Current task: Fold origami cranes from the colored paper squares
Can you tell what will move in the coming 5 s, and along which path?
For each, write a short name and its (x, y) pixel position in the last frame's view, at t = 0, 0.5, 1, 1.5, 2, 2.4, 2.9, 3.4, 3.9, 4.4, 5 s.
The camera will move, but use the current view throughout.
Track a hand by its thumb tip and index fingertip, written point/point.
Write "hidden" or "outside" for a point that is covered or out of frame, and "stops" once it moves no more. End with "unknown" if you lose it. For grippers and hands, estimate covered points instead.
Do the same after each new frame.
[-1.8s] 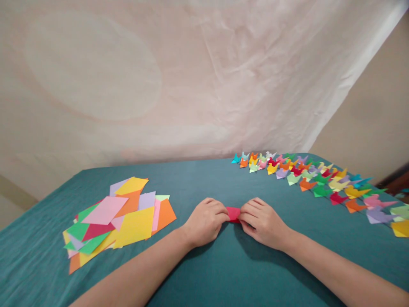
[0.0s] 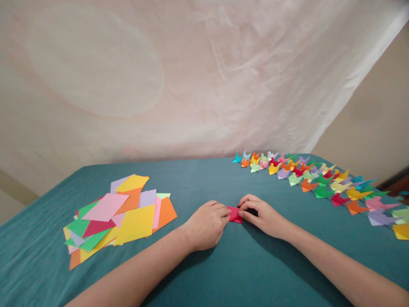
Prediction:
left hand: (227, 227)/(236, 221) (227, 226)/(234, 224) (229, 230)/(237, 219) (230, 235)/(235, 220) (230, 233)/(236, 221) (230, 233)/(235, 221) (230, 233)/(235, 222) (230, 231)/(236, 221) (229, 231)/(234, 222) (225, 226)/(237, 213) (225, 224)/(235, 221)

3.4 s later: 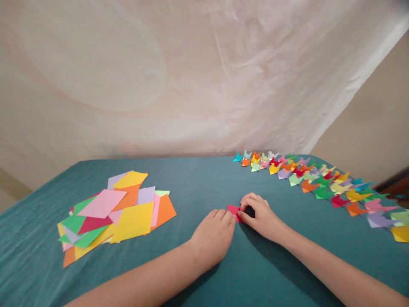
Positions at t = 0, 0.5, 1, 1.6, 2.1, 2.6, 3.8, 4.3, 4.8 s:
left hand: (230, 230)/(236, 220) (229, 230)/(234, 221) (225, 225)/(237, 212) (225, 223)/(235, 220) (229, 227)/(233, 222) stops
right hand: (242, 212)/(243, 214) (241, 212)/(243, 213) (240, 212)/(242, 213) (240, 213)/(242, 213) (240, 212)/(242, 213) (240, 212)/(242, 214) (244, 211)/(242, 196) (250, 213)/(236, 209) (247, 221)/(238, 219)

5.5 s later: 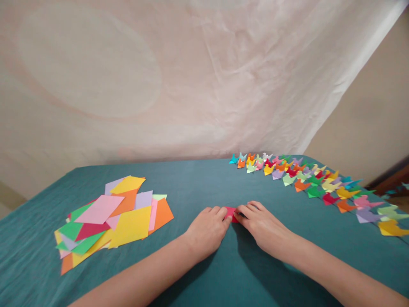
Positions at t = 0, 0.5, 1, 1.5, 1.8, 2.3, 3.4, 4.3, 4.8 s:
left hand: (226, 227)/(230, 222) (227, 228)/(225, 228) (228, 227)/(225, 227) (225, 227)/(224, 228) (224, 225)/(223, 228) (219, 217)/(231, 206) (226, 219)/(230, 222) (227, 221)/(230, 223) (227, 217)/(227, 220)
right hand: (244, 221)/(235, 220) (244, 222)/(236, 221) (243, 227)/(231, 220) (246, 222)/(237, 221) (248, 223)/(237, 221) (249, 222)/(235, 220) (235, 222)/(229, 217) stops

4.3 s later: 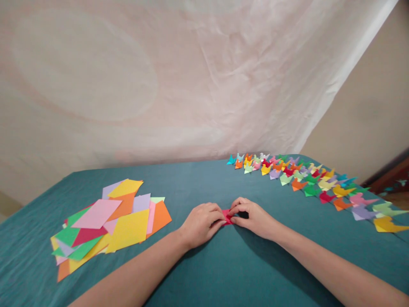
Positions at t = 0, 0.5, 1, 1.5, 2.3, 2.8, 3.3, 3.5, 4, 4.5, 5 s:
left hand: (225, 223)/(228, 224) (224, 218)/(225, 222) (224, 216)/(225, 220) (224, 215)/(224, 220) (224, 214)/(225, 217) (239, 247)/(233, 220) (240, 249)/(232, 220) stops
right hand: (233, 219)/(229, 219) (233, 220)/(228, 219) (234, 220)/(228, 220) (245, 227)/(229, 225) (253, 229)/(229, 222) (250, 229)/(228, 221) (251, 229)/(230, 222) (254, 228)/(231, 223) (253, 231)/(231, 223) (251, 230)/(231, 224) (247, 228)/(230, 223)

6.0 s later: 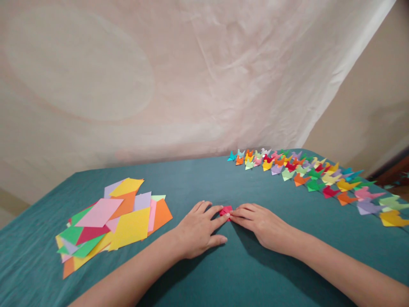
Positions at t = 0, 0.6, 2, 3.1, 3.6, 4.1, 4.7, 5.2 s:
left hand: (228, 241)/(231, 217) (227, 236)/(231, 217) (225, 229)/(224, 216) (218, 222)/(228, 215) (219, 224)/(227, 216) (217, 220)/(222, 216) (221, 221)/(227, 214) (222, 221)/(228, 216)

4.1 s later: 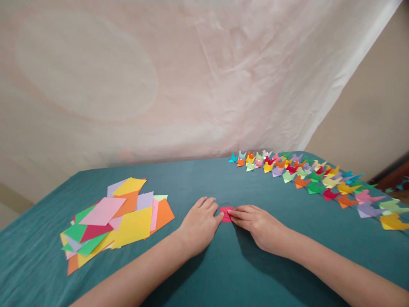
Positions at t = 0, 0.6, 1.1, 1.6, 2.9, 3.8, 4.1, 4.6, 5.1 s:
left hand: (218, 221)/(223, 217) (222, 221)/(228, 215) (224, 222)/(229, 217) (223, 220)/(228, 215) (228, 219)/(227, 208) (226, 217)/(227, 203) (233, 226)/(232, 211) (226, 216)/(227, 218) (229, 219)/(228, 219)
right hand: (245, 227)/(229, 222) (244, 226)/(227, 221) (244, 225)/(228, 221) (242, 225)/(228, 221) (240, 223)/(233, 224) (237, 217)/(236, 220) (241, 213)/(238, 215) (238, 219)/(239, 223) (238, 218)/(239, 224)

